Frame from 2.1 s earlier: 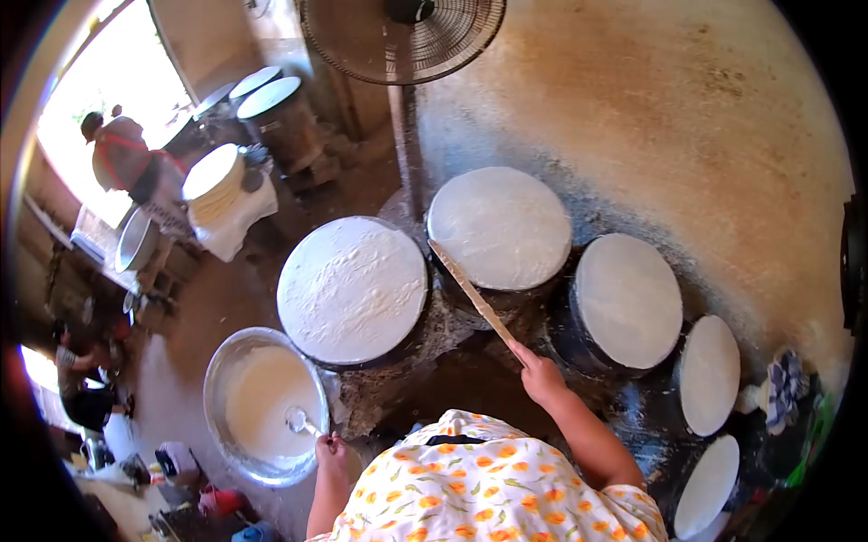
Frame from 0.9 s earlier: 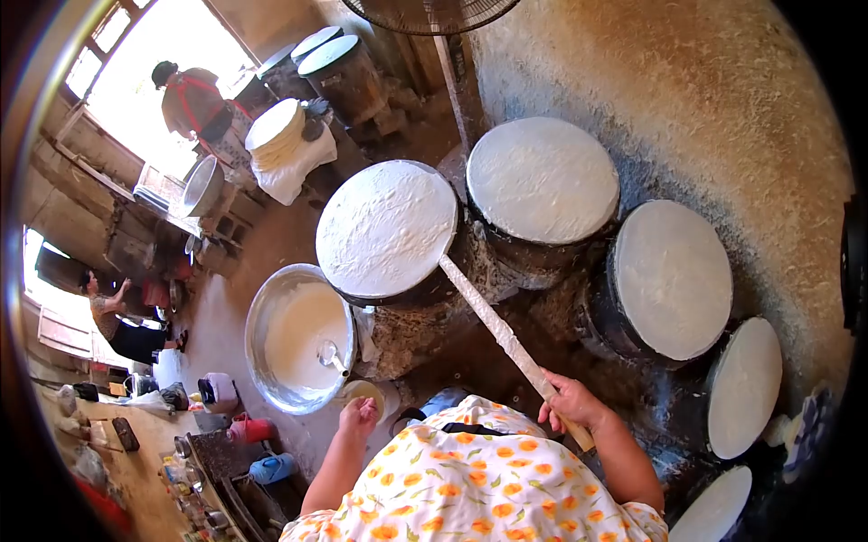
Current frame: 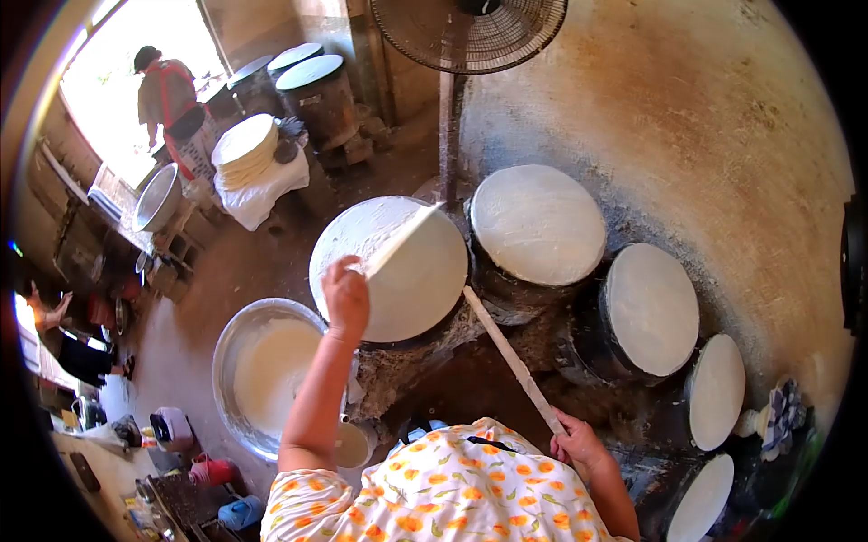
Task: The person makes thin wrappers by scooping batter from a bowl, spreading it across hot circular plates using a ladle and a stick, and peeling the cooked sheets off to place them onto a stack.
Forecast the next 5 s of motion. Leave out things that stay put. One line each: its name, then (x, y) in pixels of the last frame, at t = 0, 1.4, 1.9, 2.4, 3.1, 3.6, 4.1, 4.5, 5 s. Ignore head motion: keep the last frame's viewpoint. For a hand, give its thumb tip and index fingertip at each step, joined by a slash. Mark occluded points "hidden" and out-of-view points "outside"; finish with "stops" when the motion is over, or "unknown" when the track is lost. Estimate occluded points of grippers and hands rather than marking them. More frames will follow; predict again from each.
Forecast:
long wooden spreading stick: (522, 374) outside outside outside (494, 341) (401, 304) (426, 301) (416, 304) (358, 301)
metal ladle with wooden handle: (324, 406) (324, 406) (324, 406) (324, 406) (324, 406) (310, 405) (299, 393) (264, 379) (166, 407)
thin round cooked wrapper: (380, 244) hidden outside outside hidden hidden hidden hidden hidden
left hand: (360, 278)/(360, 285) outside outside (562, 504)/(562, 504) (335, 433)/(353, 439) (309, 409)/(315, 409) (294, 392)/(294, 395) (264, 388)/(266, 388) (177, 441)/(180, 435)
right hand: (556, 439)/(549, 410) outside outside outside (514, 434)/(514, 409) (463, 375)/(447, 350) (483, 372)/(468, 349) (471, 374)/(459, 351) (430, 350)/(411, 332)

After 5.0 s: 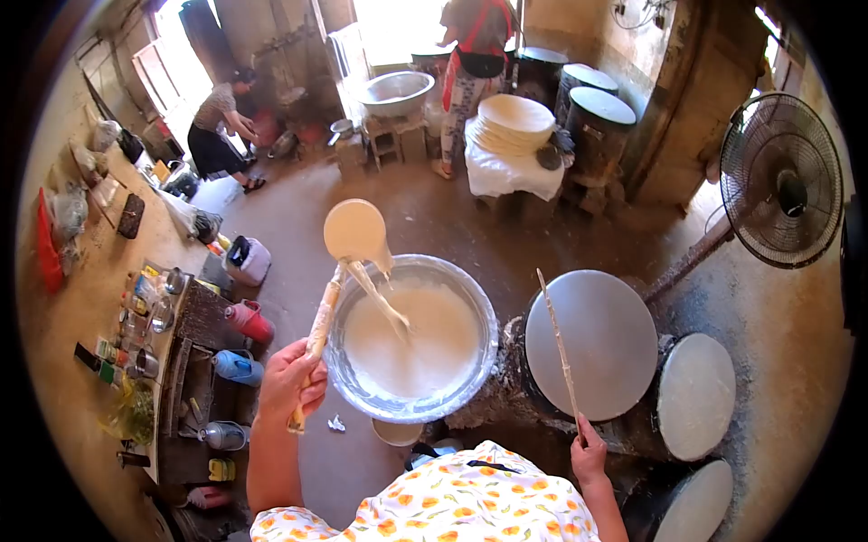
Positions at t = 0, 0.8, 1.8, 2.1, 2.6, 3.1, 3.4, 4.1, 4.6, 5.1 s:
long wooden spreading stick: (563, 358) (556, 359) (529, 359) (520, 354) (608, 351) (634, 419) (632, 424) (636, 370) (628, 378) (602, 363)
metal ladle with wooden handle: (325, 306) (364, 367) (339, 334) (376, 354) (575, 322) (621, 364) (630, 327) (610, 302) (581, 315) (567, 304)
left hand: (317, 354)/(326, 350) (351, 410)/(357, 409) (329, 388)/(335, 383) (365, 383)/(366, 387) (547, 380)/(556, 362) (591, 387)/(603, 369) (587, 341)/(606, 323) (575, 336)/(588, 314) (550, 346)/(562, 332) (538, 335)/(549, 325)
right hand: (579, 438)/(582, 415) (578, 435)/(579, 412) (569, 432)/(564, 410) (567, 431)/(559, 410) (605, 447)/(615, 421) (598, 492)/(617, 468) (597, 496)/(614, 473) (609, 436)/(622, 412) (595, 441)/(611, 419) (592, 431)/(601, 406)

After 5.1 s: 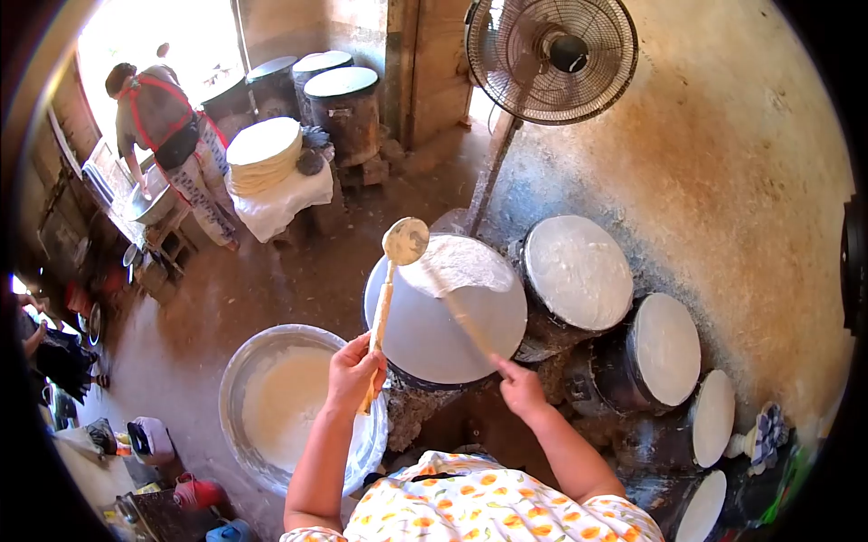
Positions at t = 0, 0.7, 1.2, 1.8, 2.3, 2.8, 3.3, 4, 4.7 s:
long wooden spreading stick: (464, 320) (490, 294) (465, 291) (445, 307) (458, 333) (483, 348) (504, 369) (435, 388) (481, 399)
metal ladle with wooden handle: (384, 306) (355, 303) (354, 313) (352, 323) (352, 355) (357, 389) (358, 388) (323, 405) (362, 375)
left hand: (380, 353)/(384, 335) (356, 355)/(362, 343) (359, 364)/(362, 352) (364, 377)/(364, 363) (371, 405)/(371, 395) (382, 436)/(380, 426) (374, 440)/(373, 426) (329, 456)/(334, 442) (364, 430)/(370, 419)
right hand: (506, 378)/(495, 353) (516, 354)/(506, 329) (520, 343)/(502, 323) (515, 343)/(491, 326) (534, 339)/(505, 331) (561, 340)/(534, 335) (576, 392)/(557, 380) (490, 449)/(471, 435) (533, 447)/(520, 434)

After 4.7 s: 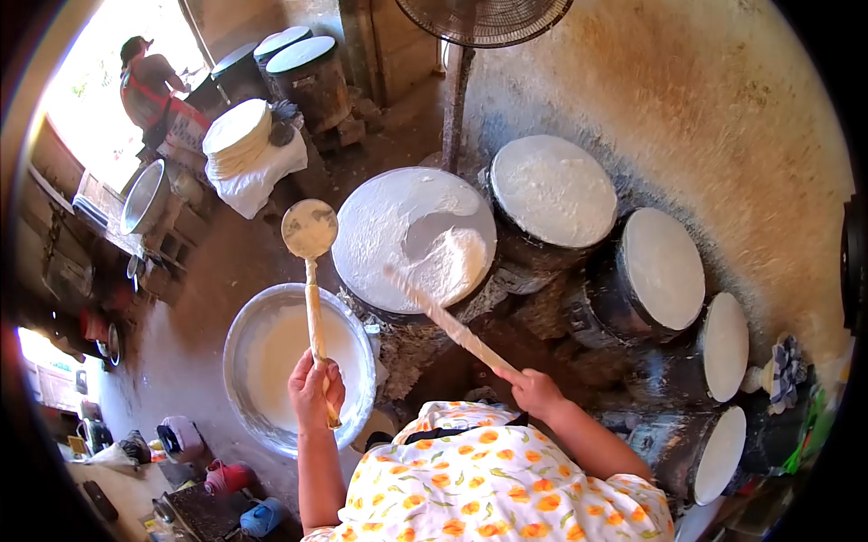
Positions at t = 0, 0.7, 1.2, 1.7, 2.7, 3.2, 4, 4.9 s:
long wooden spreading stick: (454, 328) (475, 216) (478, 202) (465, 229) (440, 269) (435, 303) (459, 343) (444, 304)
metal ladle with wooden handle: (313, 306) (325, 307) (334, 307) (353, 299) (365, 300) (392, 332) (251, 414) (332, 418)
right hand: (517, 378)/(499, 363) (523, 274)/(507, 260) (518, 262)/(502, 237) (505, 290)/(490, 261) (501, 310)/(477, 292) (489, 363)/(469, 337) (498, 377)/(478, 349) (500, 375)/(482, 347)

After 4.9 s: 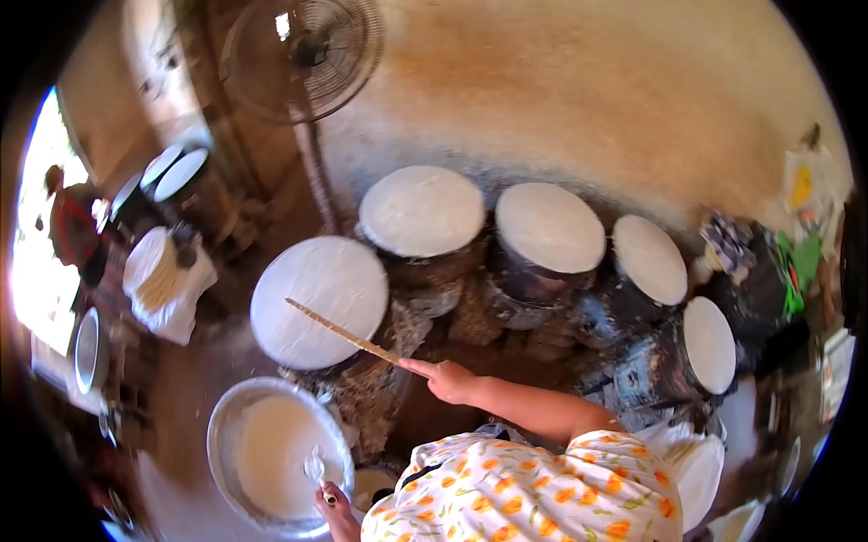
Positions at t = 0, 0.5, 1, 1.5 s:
long wooden spreading stick: (355, 339) (532, 259) (607, 250) (665, 336)
metal ladle with wooden handle: (323, 485) (351, 457) hidden hidden
left hand: (319, 487)/(321, 485) (372, 428)/(375, 427) (404, 376)/(407, 375) (457, 335)/(461, 336)
right hand: (431, 378)/(403, 361) (561, 326)/(556, 296) (606, 310)/(615, 284) (641, 383)/(657, 362)

